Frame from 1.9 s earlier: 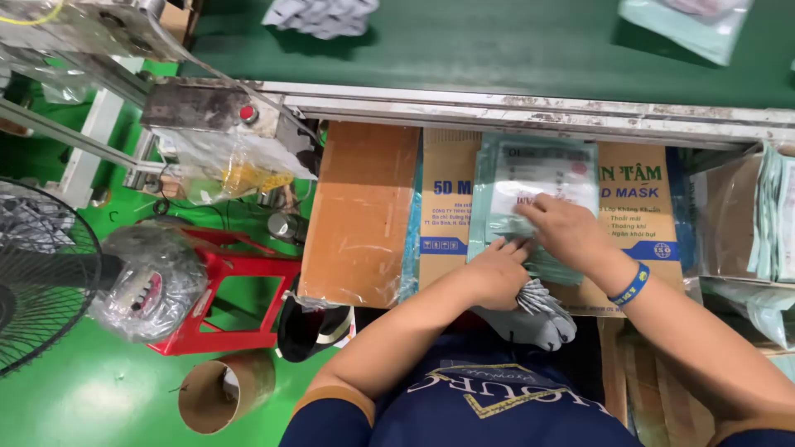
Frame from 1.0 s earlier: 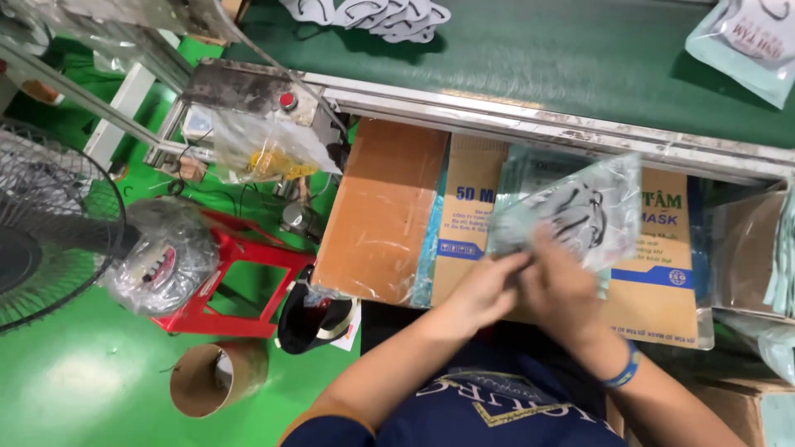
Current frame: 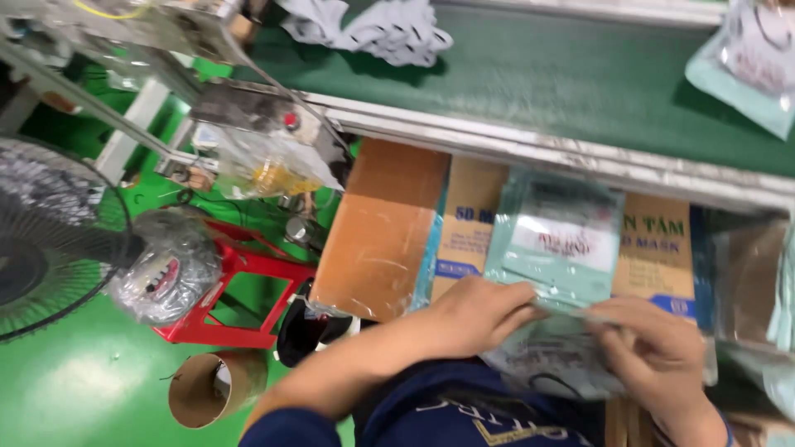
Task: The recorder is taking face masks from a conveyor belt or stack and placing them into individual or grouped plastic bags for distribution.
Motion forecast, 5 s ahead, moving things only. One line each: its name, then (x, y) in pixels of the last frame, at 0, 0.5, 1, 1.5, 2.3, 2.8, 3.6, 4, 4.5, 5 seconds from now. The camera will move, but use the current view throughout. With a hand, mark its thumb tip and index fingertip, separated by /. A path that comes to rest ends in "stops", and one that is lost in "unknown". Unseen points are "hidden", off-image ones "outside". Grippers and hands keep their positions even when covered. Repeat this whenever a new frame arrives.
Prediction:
stack of grey face masks: (553, 360) (623, 102) stops
mint green plastic mask bag: (553, 350) (613, 98) stops
stack of grey face masks: (385, 32) (384, 18) outside (424, 259) (413, 260) (416, 290) (439, 306) (533, 321) (538, 337) (519, 268)
mint green plastic mask bag: (559, 238) (559, 238) (559, 238) (559, 238) (559, 238) (559, 238) (559, 238) (561, 232) (568, 237) (647, 277)
left hand: (537, 314)/(521, 307) (404, 53)/(432, 1) (453, 41)/outside (407, 277)/(408, 205) (421, 295)/(409, 239) (420, 286)/(414, 255) (417, 287)/(431, 266) (499, 306)/(539, 258) (519, 317)/(527, 302) (503, 260)/(516, 245)
right hand: (610, 326)/(604, 309) (711, 304)/(708, 296) (555, 230)/(578, 193) (435, 282)/(436, 227) (428, 295)/(429, 245) (439, 291)/(432, 257) (497, 302)/(482, 286) (565, 276)/(567, 266) (558, 248)/(549, 232) (560, 248)/(561, 222)

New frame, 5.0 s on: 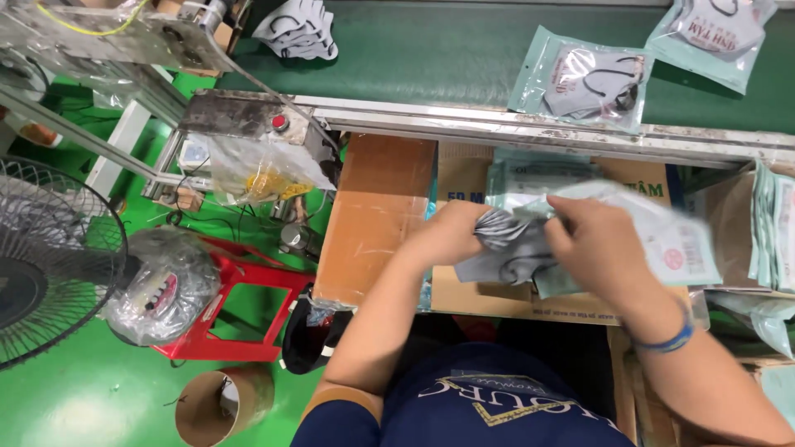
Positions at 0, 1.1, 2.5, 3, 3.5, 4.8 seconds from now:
stack of grey face masks: (509, 246) (534, 340) (577, 58) stops
mint green plastic mask bag: (627, 238) (533, 328) (566, 61) stops
stack of grey face masks: (298, 31) (298, 31) (484, 172) (416, 236) (415, 258) (531, 322)
mint green plastic mask bag: (537, 176) (537, 176) (537, 176) (537, 176) (537, 176) (542, 209)
left hand: (494, 244)/(505, 229) (513, 318)/(513, 310) (476, 210)/(464, 148) (421, 269)/(404, 219) (424, 282)/(404, 229) (512, 324)/(527, 309)
right hand: (547, 226)/(545, 201) (553, 313)/(544, 300) (471, 222)/(499, 161) (430, 261)/(427, 231) (439, 276)/(427, 237) (557, 243)/(561, 231)

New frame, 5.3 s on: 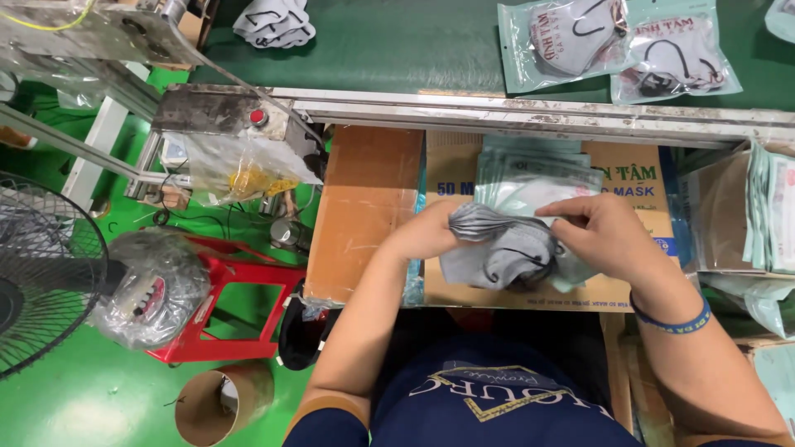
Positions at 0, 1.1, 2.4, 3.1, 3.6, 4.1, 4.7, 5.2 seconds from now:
stack of grey face masks: (499, 247) (554, 322) outside outside outside outside outside hidden
mint green plastic mask bag: (559, 226) (546, 304) outside outside outside outside outside hidden
stack of grey face masks: (273, 22) (273, 22) (273, 22) (273, 22) (360, 20) (492, 72) (412, 236) (403, 231)
left hand: (485, 243)/(492, 224) (524, 302)/(524, 278) (451, 244)/(442, 215) (432, 227)/(416, 194) (370, 55)/(394, 20) (476, 113)/(458, 53) (405, 304)/(401, 203) (415, 263)/(394, 215)
right hand: (556, 229)/(541, 219) (566, 306)/(557, 289) (611, 269)/(624, 254) (601, 261)/(610, 252) (592, 264)/(600, 254) (515, 227)/(565, 159) (451, 244)/(440, 224) (423, 259)/(420, 217)

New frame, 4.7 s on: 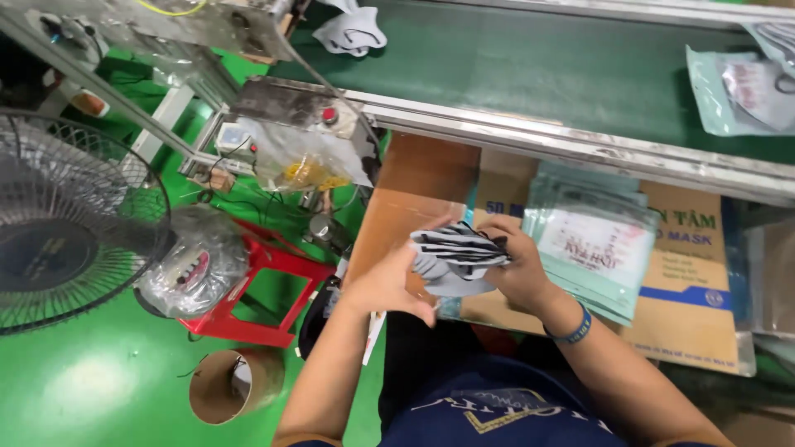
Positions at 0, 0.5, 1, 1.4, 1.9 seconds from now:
stack of grey face masks: (456, 255) (427, 246) (433, 280) (473, 254) (532, 292)
left hand: (437, 320)/(446, 221) (446, 280)/(430, 231) (444, 293)/(436, 249) (456, 314)/(461, 248) (481, 304)/(492, 271)
right hand: (485, 265)/(478, 245) (453, 277)/(454, 235) (459, 287)/(449, 254) (474, 287)/(470, 271) (577, 290)/(574, 276)

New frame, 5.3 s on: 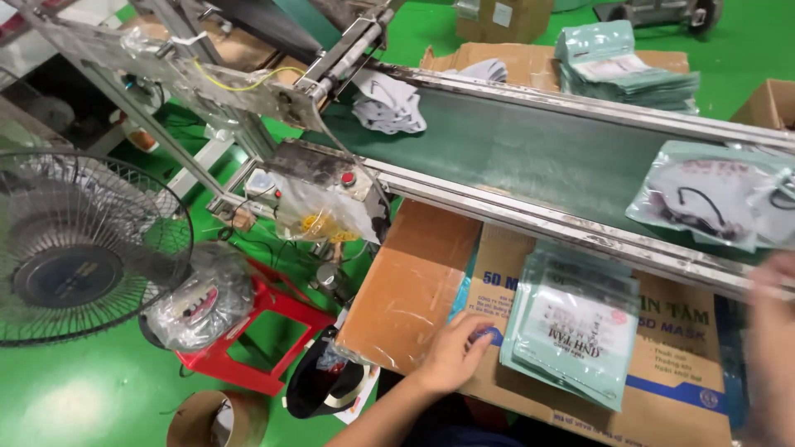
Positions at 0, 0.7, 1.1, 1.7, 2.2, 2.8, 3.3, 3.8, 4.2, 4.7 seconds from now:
stack of grey face masks: (388, 104) (461, 138) (504, 128) (483, 309) (457, 323) (455, 312) (483, 298) (472, 296) (447, 326) (499, 343)
left hand: (489, 338)/(492, 323) (463, 163)/(466, 128) (496, 144)/(487, 142) (468, 351)/(476, 292) (450, 352)/(446, 291) (446, 343)/(433, 286) (447, 321)/(431, 311) (450, 317)/(438, 277) (441, 328)/(441, 293) (465, 369)/(477, 334)

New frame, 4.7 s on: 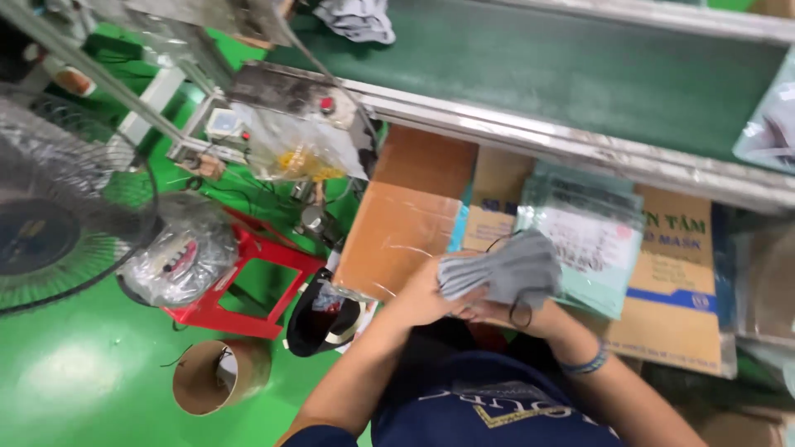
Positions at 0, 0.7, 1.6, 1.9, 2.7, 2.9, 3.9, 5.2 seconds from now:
stack of grey face masks: (503, 273) (547, 364) (574, 250) (551, 348) (531, 360) (529, 328) (752, 116) (752, 116)
mint green plastic mask bag: (581, 242) (583, 242) (568, 247) (546, 342) (539, 350) (532, 315) (746, 116) (746, 116)
stack of grey face masks: (355, 19) (355, 19) (355, 19) (355, 19) (355, 19) (355, 19) (429, 37) (447, 238)
left hand: (473, 304)/(482, 267) (524, 346)/(528, 335) (518, 280)/(528, 267) (547, 358)/(557, 337) (509, 324)/(502, 320) (497, 296)/(495, 277) (432, 79)/(460, 30) (446, 284)/(430, 217)
right hand: (498, 300)/(486, 282) (577, 285)/(574, 271) (518, 304)/(520, 265) (538, 330)/(536, 285) (554, 345)/(550, 316) (552, 348)/(546, 308) (645, 294)/(642, 280) (457, 264)/(457, 230)

